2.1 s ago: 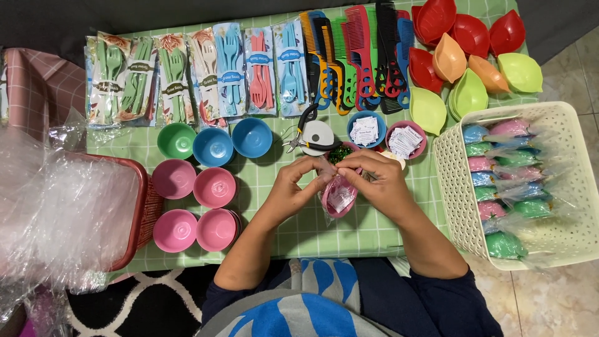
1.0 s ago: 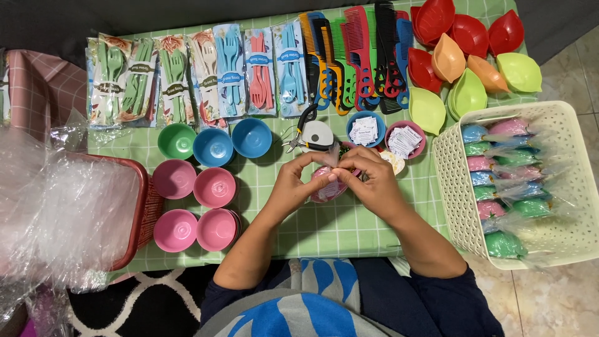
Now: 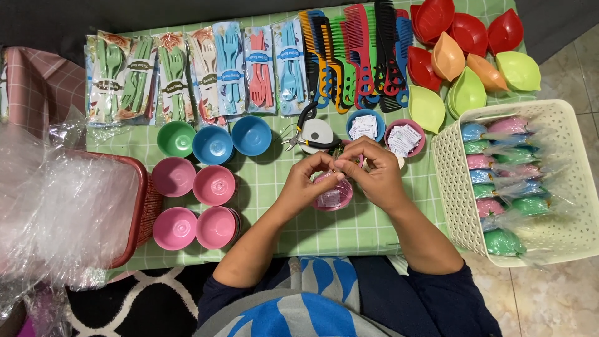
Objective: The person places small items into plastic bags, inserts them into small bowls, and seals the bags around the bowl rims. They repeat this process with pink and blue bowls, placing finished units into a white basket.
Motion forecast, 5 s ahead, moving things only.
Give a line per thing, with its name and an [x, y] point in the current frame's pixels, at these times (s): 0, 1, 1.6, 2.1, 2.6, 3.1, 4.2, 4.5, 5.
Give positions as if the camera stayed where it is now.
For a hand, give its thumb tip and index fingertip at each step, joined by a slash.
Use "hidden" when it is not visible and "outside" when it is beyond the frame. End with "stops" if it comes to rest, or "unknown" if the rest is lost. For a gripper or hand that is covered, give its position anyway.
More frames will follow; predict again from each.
pink bowl wrapped in clear bag: [331, 192] [331, 186] [323, 190] [328, 186] [330, 179] [473, 189] [550, 211] [546, 213] [547, 219]
left hand: [344, 178]/[338, 170] [332, 170]/[336, 164] [327, 168]/[329, 163] [325, 170]/[331, 160] [325, 169]/[331, 158] [311, 183]/[284, 151] [327, 163]/[315, 136] [327, 163]/[316, 139] [330, 165]/[323, 144]
right hand: [335, 162]/[338, 160] [352, 165]/[358, 141] [336, 172]/[328, 158] [341, 168]/[334, 161] [337, 169]/[345, 151] [499, 203]/[514, 202] [561, 227]/[581, 212] [530, 221]/[560, 221] [521, 230]/[569, 216]

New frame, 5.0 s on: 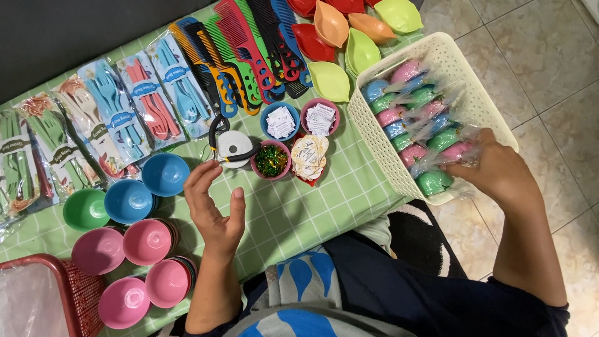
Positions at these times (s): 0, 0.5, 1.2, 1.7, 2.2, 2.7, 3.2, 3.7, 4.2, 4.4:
pink bowl wrapped in clear bag: [457, 153] [456, 150] [455, 155] [446, 164] stops
small blue bowl: [166, 174] [166, 174] [166, 174] [166, 174] [166, 174] [166, 174] [166, 174] [162, 174] [159, 177] [167, 151]
clear plastic bag: hidden hidden hidden hidden hidden hidden outside outside [93, 249] [108, 238]
left hand: [236, 188]/[219, 170] [237, 187]/[225, 172] [236, 190]/[229, 176] [253, 189]/[251, 176] [215, 232]/[205, 221] [30, 292]/[8, 288] outside outside [110, 245]/[82, 252] [122, 224]/[98, 227]
right hand: [442, 168]/[476, 139] [447, 168]/[470, 144] [455, 163]/[483, 132] [362, 192]/[369, 187] [316, 125]/[322, 132] [302, 133]/[310, 138] [208, 146]/[215, 141] [171, 155]/[179, 152] [170, 158]/[175, 158] [186, 133]/[191, 134]

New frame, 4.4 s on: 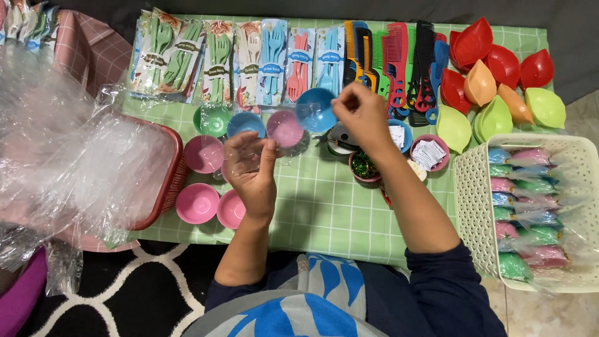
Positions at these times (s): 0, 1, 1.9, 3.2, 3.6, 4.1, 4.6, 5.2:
small blue bowl: [316, 110] [365, 143] [400, 151] [350, 152] [350, 151] [352, 152] [359, 158] [362, 162]
clear plastic bag: [257, 145] [332, 143] [367, 181] [346, 186] [345, 188] [346, 190] [352, 195] [352, 197]
small white paper label: hidden hidden hidden hidden hidden [425, 154] [391, 140] [385, 146]
left hand: [273, 140]/[256, 133] [344, 146]/[340, 122] [347, 150]/[364, 143] [332, 146]/[342, 140] [330, 144]/[342, 142] [333, 145]/[344, 141] [340, 151]/[350, 142] [347, 156]/[354, 144]
right hand: [333, 105]/[337, 108] [385, 142]/[390, 151] [404, 139]/[416, 139] [421, 126]/[422, 125] [439, 149]/[438, 145] [439, 154]/[438, 154] [398, 149]/[400, 147] [393, 147]/[391, 141]

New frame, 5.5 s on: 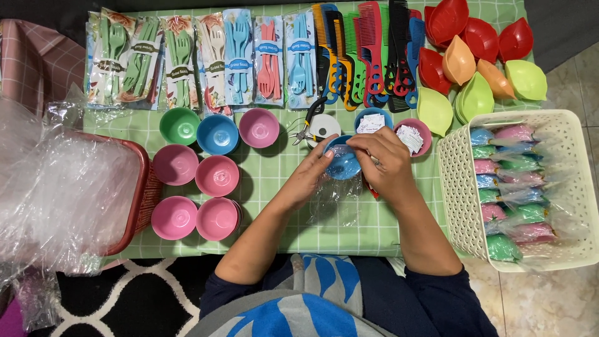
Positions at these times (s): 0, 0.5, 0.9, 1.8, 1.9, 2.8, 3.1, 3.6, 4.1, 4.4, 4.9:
small blue bowl: [342, 157] [340, 157] [345, 157] [334, 157] [335, 160] [333, 191] [332, 195] [330, 202] [326, 215] [332, 202] [340, 146]
clear plastic bag: [335, 193] [337, 192] [341, 195] [321, 204] [325, 206] [324, 199] [322, 199] [323, 198] [324, 204] [331, 185] [350, 144]
small white paper label: [343, 149] [340, 155] [342, 158] [336, 161] [337, 163] [329, 186] [326, 191] [326, 198] [325, 209] [329, 197] [337, 141]
left hand: [330, 153]/[337, 134] [321, 149]/[330, 136] [318, 146]/[332, 133] [306, 141]/[310, 143] [308, 142]/[311, 145] [324, 150]/[324, 151] [323, 150]/[324, 152] [322, 150]/[323, 151] [331, 155]/[331, 156] [327, 150]/[329, 126] [333, 157]/[329, 128]
right hand: [354, 142]/[347, 144] [348, 144]/[347, 132] [355, 133]/[350, 131] [360, 159]/[361, 154] [361, 158]/[365, 155] [351, 167]/[347, 164] [344, 180]/[340, 173] [345, 191]/[345, 182] [354, 207]/[340, 194] [352, 185]/[348, 181] [367, 151]/[367, 145]

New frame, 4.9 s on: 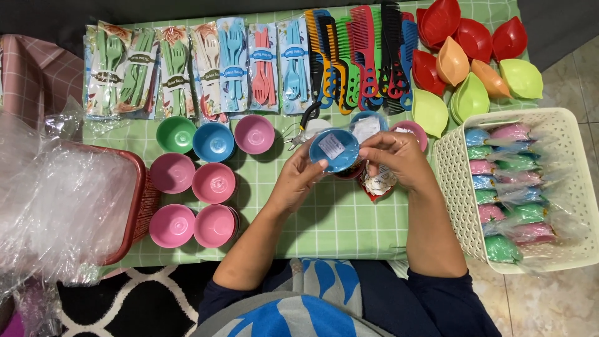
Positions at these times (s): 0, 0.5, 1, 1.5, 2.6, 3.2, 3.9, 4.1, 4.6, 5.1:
small blue bowl: [334, 151] [334, 146] [335, 151] [324, 155] [326, 175] [339, 181] [331, 193] [329, 204] stops
clear plastic bag: [344, 148] [344, 146] [348, 148] [348, 148] [327, 157] [339, 165] [337, 177] [340, 193] stops
small white paper label: [331, 146] [328, 143] [327, 150] [320, 152] hidden [339, 179] [326, 195] [326, 199] [325, 207] [325, 205]
left hand: [328, 162]/[323, 133] [332, 165]/[322, 133] [327, 161]/[327, 136] [321, 155]/[322, 142] [315, 154]/[328, 146] [319, 156]/[337, 150] [327, 167]/[337, 170] [336, 177]/[345, 182] [338, 184]/[348, 185] [333, 175]/[338, 175]
right hand: [362, 155]/[361, 149] [356, 150]/[356, 155] [354, 150]/[355, 146] [388, 129]/[382, 127] [355, 152]/[350, 132] [368, 133]/[359, 139] [359, 158]/[355, 135] [348, 181]/[342, 153] [350, 178]/[345, 171] [349, 167]/[343, 171]

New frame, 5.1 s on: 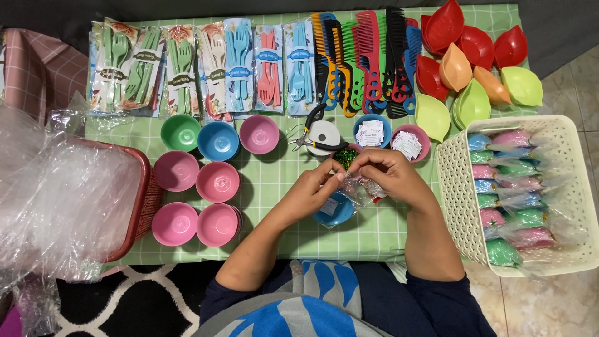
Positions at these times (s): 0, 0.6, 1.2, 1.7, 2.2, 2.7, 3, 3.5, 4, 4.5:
small blue bowl: [333, 208] [335, 200] [333, 206] [338, 190] [335, 189] [337, 192] [339, 195] [345, 200] [353, 191] [335, 209]
clear plastic bag: [347, 195] [344, 192] [345, 193] [344, 186] [344, 186] [347, 187] [349, 189] [352, 187] [356, 179] [355, 198]
small white paper label: [329, 206] [330, 201] [331, 203] hidden hidden hidden hidden [347, 200] [352, 193] [333, 208]
left hand: [338, 176]/[343, 176] [346, 178]/[348, 182] [344, 179]/[347, 177] [342, 174]/[347, 168] [340, 173]/[341, 171] [335, 171]/[339, 163] [338, 173]/[343, 165] [341, 174]/[344, 164] [342, 175]/[341, 166] [346, 178]/[347, 177]
right hand: [355, 169]/[348, 172] [355, 179]/[351, 178] [356, 176]/[353, 174] [353, 185]/[351, 147] [347, 181]/[343, 174] [345, 177]/[345, 168] [348, 175]/[346, 164] [361, 175]/[357, 161] [373, 172]/[369, 155] [365, 187]/[357, 164]

